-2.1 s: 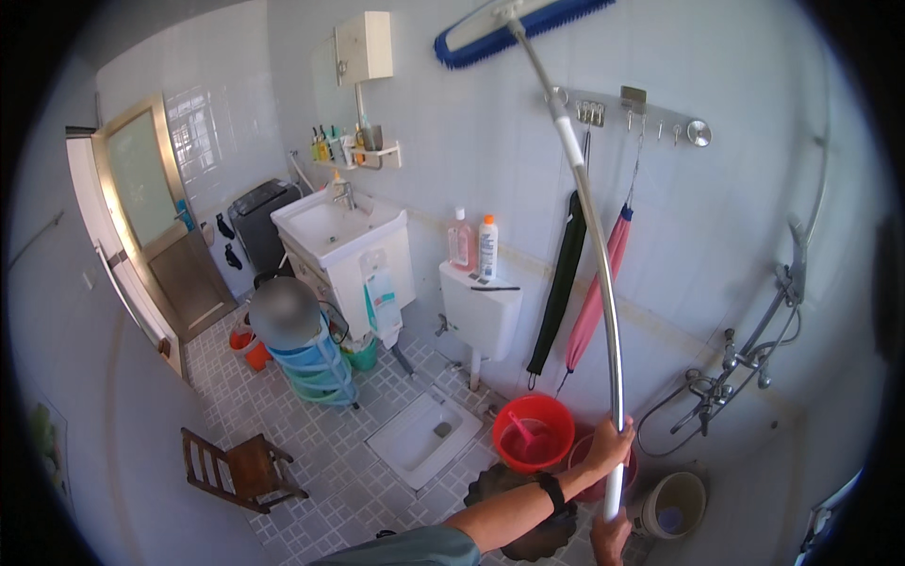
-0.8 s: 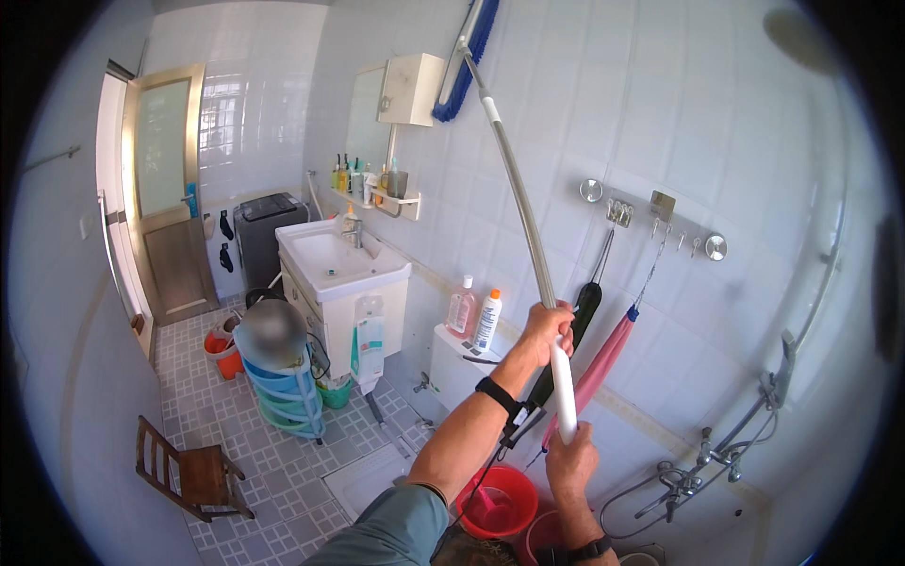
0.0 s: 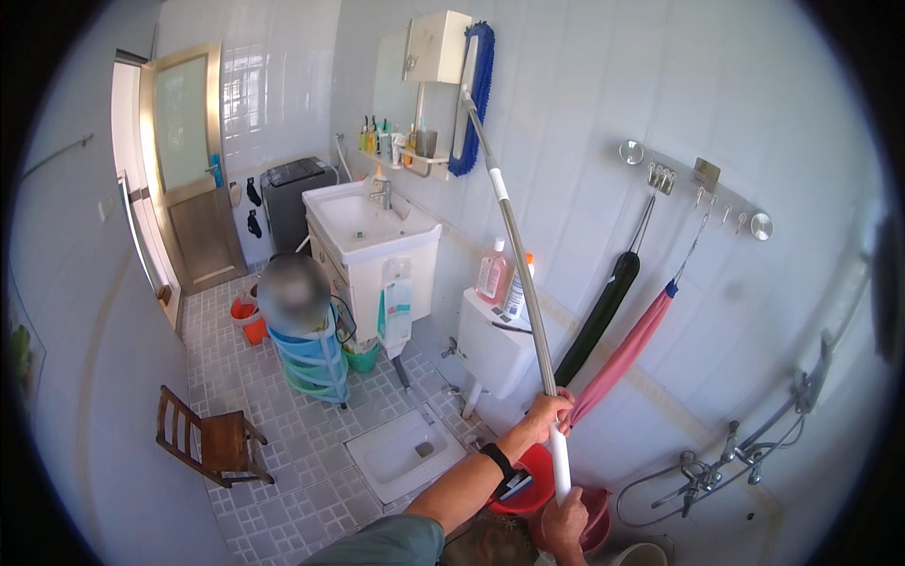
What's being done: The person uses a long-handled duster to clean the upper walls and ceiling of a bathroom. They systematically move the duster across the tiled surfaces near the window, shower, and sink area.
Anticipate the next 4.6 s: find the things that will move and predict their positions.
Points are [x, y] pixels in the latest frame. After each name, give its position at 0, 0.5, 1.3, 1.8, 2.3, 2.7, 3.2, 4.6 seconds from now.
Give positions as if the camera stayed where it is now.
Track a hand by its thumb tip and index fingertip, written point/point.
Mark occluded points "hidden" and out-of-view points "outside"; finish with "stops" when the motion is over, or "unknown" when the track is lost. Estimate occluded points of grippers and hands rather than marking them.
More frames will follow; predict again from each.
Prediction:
long-handled duster with blue head: [519, 258] [497, 332] [453, 410] [456, 403] [477, 389] [513, 348] [583, 298] [575, 345]
left hand: [571, 406]/[569, 401] [547, 469]/[545, 466] [486, 464]/[478, 462] [494, 472]/[481, 472] [540, 497]/[526, 496] [601, 517]/[596, 511] [670, 530]/[663, 526] [634, 548]/[628, 547]
right hand: [553, 501]/[568, 498] [534, 554]/[549, 551] [484, 527]/[493, 525] [489, 549]/[495, 537] outside outside outside outside

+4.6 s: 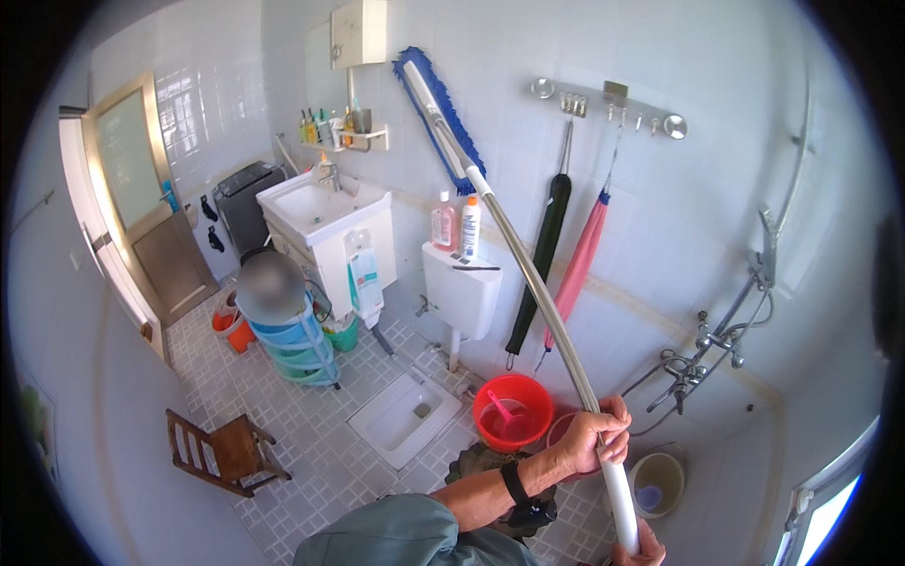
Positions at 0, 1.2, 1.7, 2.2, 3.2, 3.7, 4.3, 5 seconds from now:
long-handled duster with blue head: [516, 246] [613, 293] [654, 291] [681, 271] [593, 271] [572, 311] [568, 329] [540, 364]
left hand: [624, 419]/[617, 419] [676, 559]/[671, 557] outside/[735, 565] [803, 517]/[793, 519] [677, 440]/[673, 438] [655, 500]/[653, 496] [634, 456]/[625, 469] [567, 426]/[563, 419]
right hand: [621, 543]/[634, 519] outside unknown

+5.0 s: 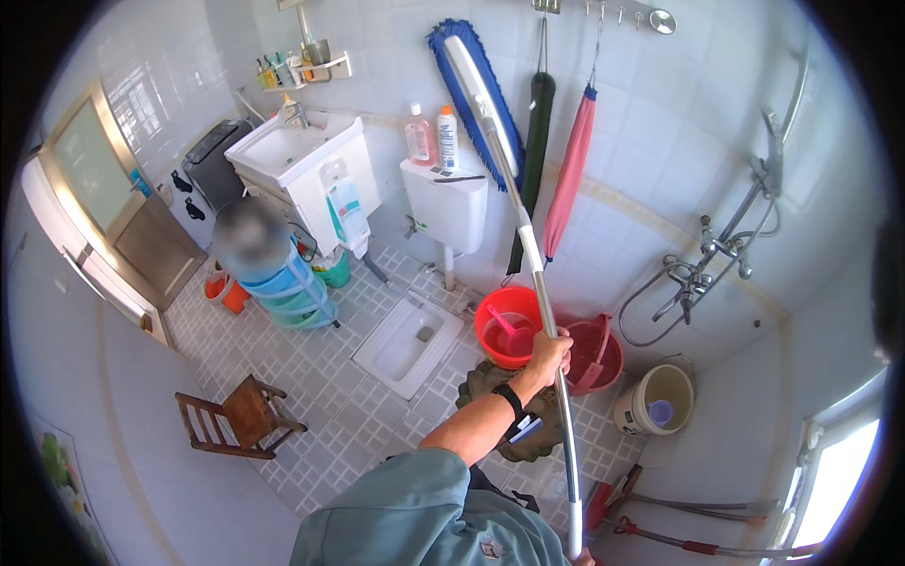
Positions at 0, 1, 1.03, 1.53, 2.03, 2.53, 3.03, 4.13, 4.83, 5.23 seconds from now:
long-handled duster with blue head: [537, 275] [530, 192] [529, 181] outside outside outside [619, 228] outside outside outside
left hand: [573, 341]/[567, 333] [573, 254]/[563, 259] [572, 242]/[562, 248] [635, 127]/[607, 108] [686, 46]/[672, 23] [616, 56]/[605, 36] [623, 121]/[604, 102] [449, 50]/[449, 46] outside outside
right hand: [564, 554]/[573, 554] [590, 509]/[603, 506] [591, 504]/[604, 500] [622, 376]/[632, 381] [649, 253]/[658, 254] [592, 226]/[594, 234] [594, 286]/[598, 287] [437, 190]/[443, 197] [391, 94]/[405, 101] [331, 54]/[347, 31]

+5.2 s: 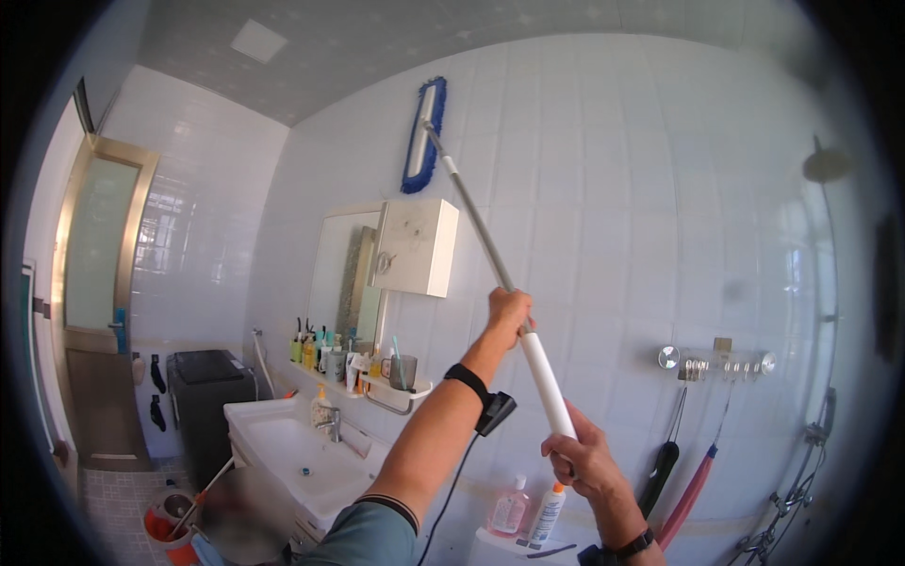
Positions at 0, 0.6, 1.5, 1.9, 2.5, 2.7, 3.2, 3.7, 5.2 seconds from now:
long-handled duster with blue head: [478, 224] [422, 179] [562, 205] [575, 202] [584, 187] [594, 174] [598, 176] [611, 185] [654, 161]
left hand: [529, 302]/[523, 300] [484, 225]/[478, 226] [584, 318]/[584, 313] [588, 333]/[586, 323] [615, 295]/[611, 289] [637, 287]/[631, 280] [660, 253]/[657, 279] [672, 271]/[679, 290] [734, 305]/[712, 294]
right hand: [554, 442]/[554, 405] [516, 329]/[525, 301] [564, 472]/[576, 445] [542, 487]/[560, 462] [590, 453]/[609, 414] [622, 453]/[645, 410] [661, 483]/[685, 450] [675, 492]/[700, 457] [719, 459]/[742, 423]

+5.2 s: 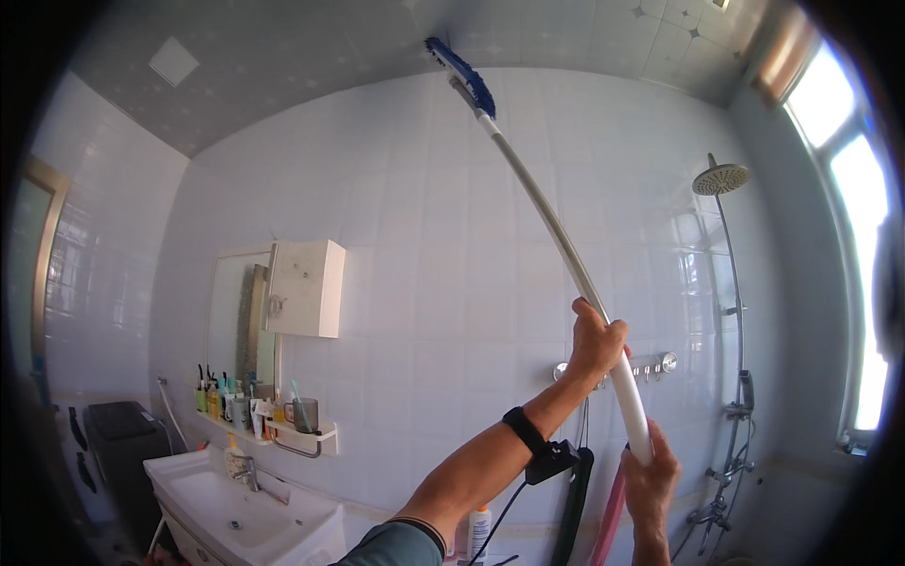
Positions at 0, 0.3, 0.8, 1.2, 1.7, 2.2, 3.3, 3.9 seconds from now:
long-handled duster with blue head: [537, 198] [550, 206] [546, 202] [551, 211] [547, 226] [576, 200] [622, 185] [625, 194]
left hand: [623, 322]/[600, 315] [626, 334]/[603, 324] [624, 331]/[601, 325] [609, 316]/[598, 317] [575, 331]/[564, 328] [633, 307]/[624, 314] [670, 253]/[670, 266] [677, 264]/[670, 286]
right hand: [632, 458]/[650, 424] [630, 467]/[643, 433] [636, 466]/[631, 443] [626, 463]/[589, 453] [611, 459]/[569, 453] [646, 460]/[656, 433] [707, 437]/[729, 398] [723, 431]/[720, 406]

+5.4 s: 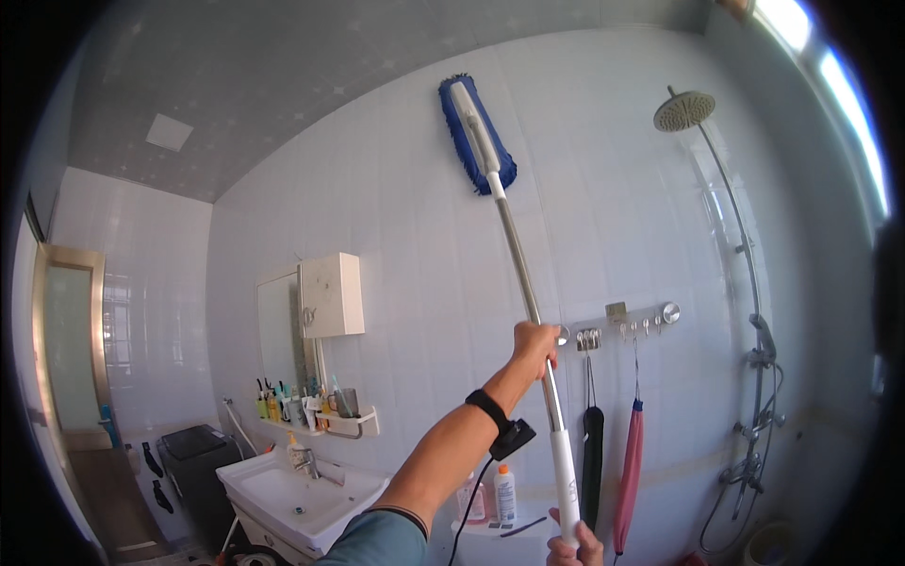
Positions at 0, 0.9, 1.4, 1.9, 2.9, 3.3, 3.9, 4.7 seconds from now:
long-handled duster with blue head: [515, 252] [497, 236] [499, 223] [512, 216] [505, 237] [486, 227] [521, 174] [486, 182]
left hand: [559, 329]/[553, 335] [516, 306]/[493, 269] [518, 288]/[493, 265] [541, 275]/[537, 277] [528, 296]/[520, 294] [511, 290]/[494, 291] [535, 270]/[527, 260] [506, 273]/[510, 266]
right hand: [580, 523]/[554, 517] [559, 526]/[517, 524] [576, 511]/[531, 510] [609, 506]/[584, 503] [557, 494]/[546, 485] [509, 491]/[515, 491] [471, 467]/[462, 469] [449, 395]/[443, 413]

